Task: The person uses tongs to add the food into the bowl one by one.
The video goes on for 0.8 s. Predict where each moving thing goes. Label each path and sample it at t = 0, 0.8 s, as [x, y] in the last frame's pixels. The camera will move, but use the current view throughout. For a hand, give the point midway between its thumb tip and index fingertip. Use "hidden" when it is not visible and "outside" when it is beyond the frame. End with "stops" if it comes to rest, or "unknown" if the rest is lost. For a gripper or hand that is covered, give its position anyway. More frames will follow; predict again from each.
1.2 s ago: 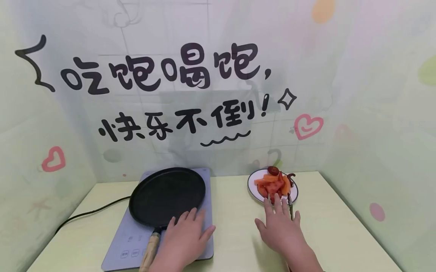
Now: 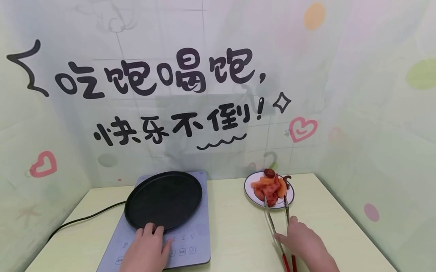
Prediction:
left hand: [162, 238] [153, 245]

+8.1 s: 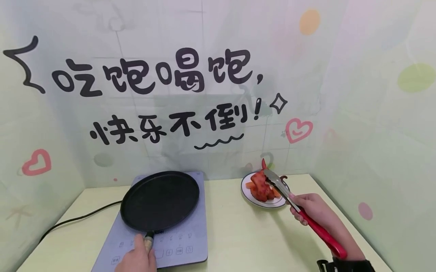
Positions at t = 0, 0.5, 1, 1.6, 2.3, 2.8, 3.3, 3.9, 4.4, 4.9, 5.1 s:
metal tongs with red handles: [302, 212] [303, 211] [298, 213] [293, 215] [283, 216] [276, 216] [265, 215] [255, 215] [247, 217] [233, 224] [233, 224]
red chicken wing: [261, 184] [261, 183] [257, 184] [251, 184] [240, 186] [233, 187] [223, 187] [213, 188] [205, 189] [192, 199] [192, 199]
right hand: [280, 201] [280, 199] [275, 201] [270, 204] [262, 206] [256, 206] [245, 205] [235, 205] [226, 207] [212, 215] [212, 215]

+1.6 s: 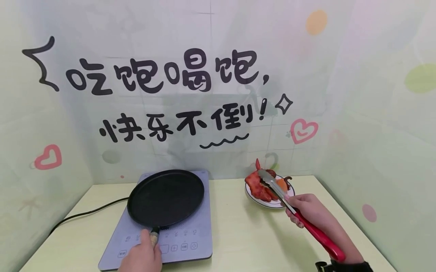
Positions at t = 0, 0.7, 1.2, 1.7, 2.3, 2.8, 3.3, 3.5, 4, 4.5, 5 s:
metal tongs with red handles: [298, 214] [288, 215] [281, 214] [270, 213] [260, 213] [252, 214] [238, 221] [238, 222] [229, 219] [205, 210] [193, 208]
red chicken wing: [255, 183] [245, 185] [238, 185] [228, 185] [218, 185] [210, 187] [197, 196] [197, 196] [192, 196] [173, 191] [163, 193]
right hand: [275, 203] [267, 204] [261, 204] [250, 202] [240, 203] [231, 204] [217, 211] [218, 212] [211, 211] [188, 203] [176, 201]

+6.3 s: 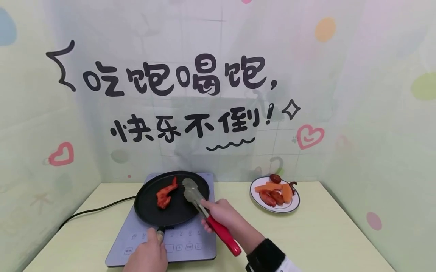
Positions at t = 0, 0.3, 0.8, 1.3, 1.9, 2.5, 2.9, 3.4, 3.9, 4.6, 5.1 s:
metal tongs with red handles: [208, 216] [230, 224] [272, 222] [308, 225] [316, 228] [311, 230] [313, 229] [315, 227] [316, 228] [314, 229] [311, 227]
wide orange food slice: [287, 193] [287, 193] [287, 193] [287, 193] [287, 193] [287, 193] [286, 191] [287, 188] [287, 190] [285, 189] [281, 186]
right hand: [195, 207] [216, 213] [260, 218] [297, 216] [304, 221] [300, 223] [302, 221] [304, 219] [305, 221] [302, 221] [298, 221]

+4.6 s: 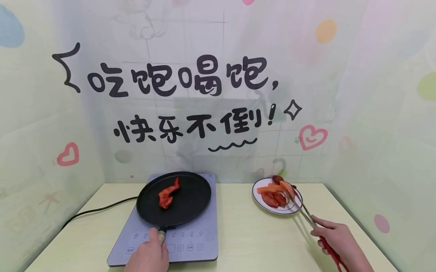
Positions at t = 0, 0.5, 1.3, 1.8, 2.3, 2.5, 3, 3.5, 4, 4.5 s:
metal tongs with red handles: [317, 230] [314, 228] [288, 224] [265, 228] [247, 219] [234, 211] [217, 202] stops
wide orange food slice: [287, 189] [283, 185] [260, 181] [233, 188] [213, 183] [202, 180] [191, 179] [191, 178] [191, 179] [191, 182]
right hand: [305, 222] [300, 222] [278, 224] [256, 231] [236, 220] [224, 213] [208, 201] [207, 199] [205, 201] [204, 201]

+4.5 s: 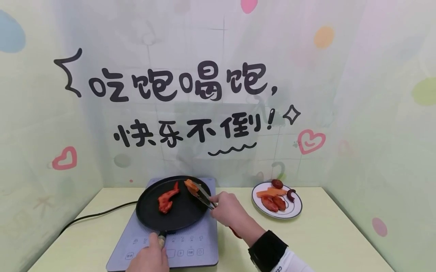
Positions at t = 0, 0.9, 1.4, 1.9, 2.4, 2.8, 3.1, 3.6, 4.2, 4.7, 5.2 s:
metal tongs with red handles: [215, 207] [199, 215] [188, 214] [183, 215] [185, 217] [202, 220] [229, 227] [285, 226] [311, 233] stops
red chicken wing: [166, 199] [166, 199] [158, 197] [154, 196] stops
right hand: [204, 206] [190, 216] [180, 214] [175, 215] [175, 218] [190, 220] [217, 224] [276, 227] [301, 229] stops

